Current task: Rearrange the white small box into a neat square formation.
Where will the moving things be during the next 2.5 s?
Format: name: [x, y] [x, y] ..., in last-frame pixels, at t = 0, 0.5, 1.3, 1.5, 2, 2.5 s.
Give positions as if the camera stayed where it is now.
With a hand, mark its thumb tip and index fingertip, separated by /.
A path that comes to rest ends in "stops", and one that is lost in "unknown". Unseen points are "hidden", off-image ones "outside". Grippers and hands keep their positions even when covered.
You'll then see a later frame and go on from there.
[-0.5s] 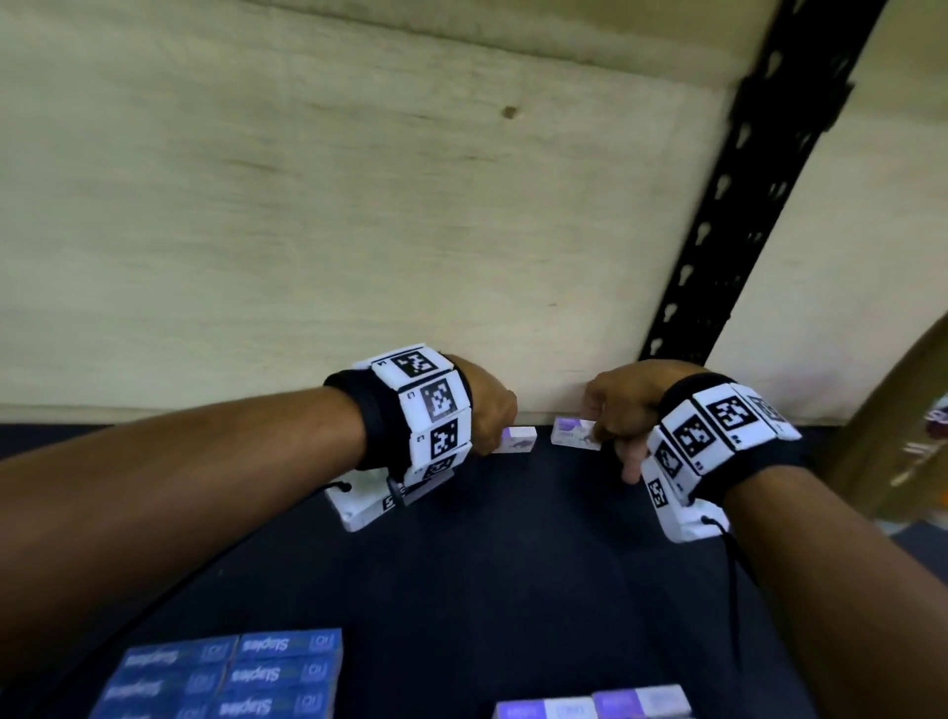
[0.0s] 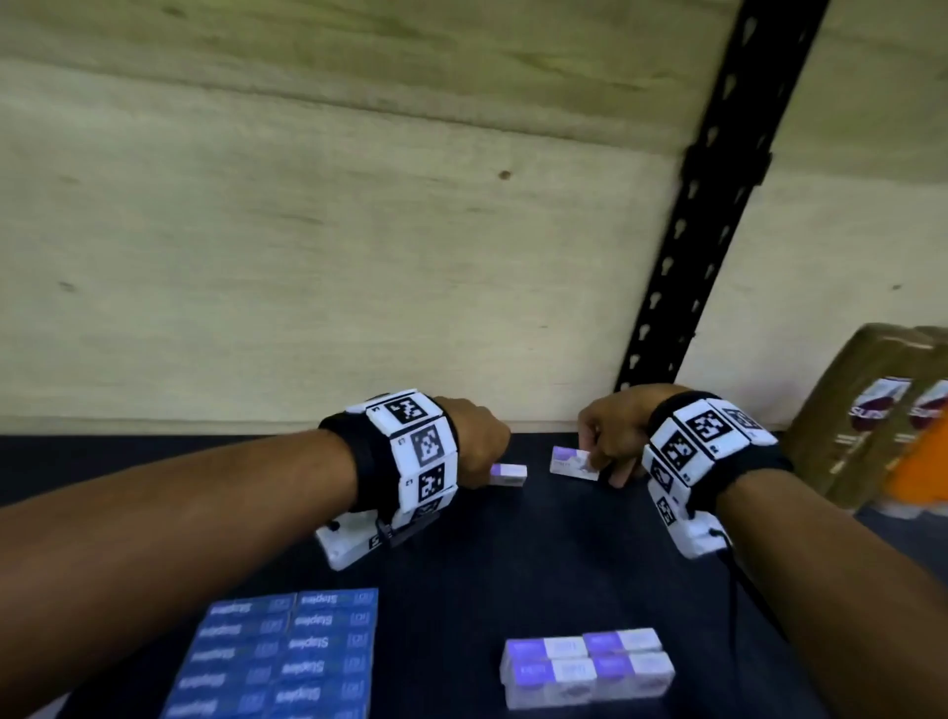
small white and purple box: [507, 474] [509, 589] [525, 636] [540, 632] [554, 626] [554, 628]
small white and purple box: [575, 463] [610, 563] [640, 625] [629, 625] [608, 620] [611, 625]
left hand: [482, 467]/[474, 455] [503, 579]/[486, 568] outside/[518, 644] outside/[528, 638] [563, 711]/[545, 632] outside/[534, 629]
right hand: [593, 469]/[598, 463] [636, 576]/[635, 550] outside/[635, 628] outside/[613, 629] [640, 715]/[588, 627] outside/[581, 626]

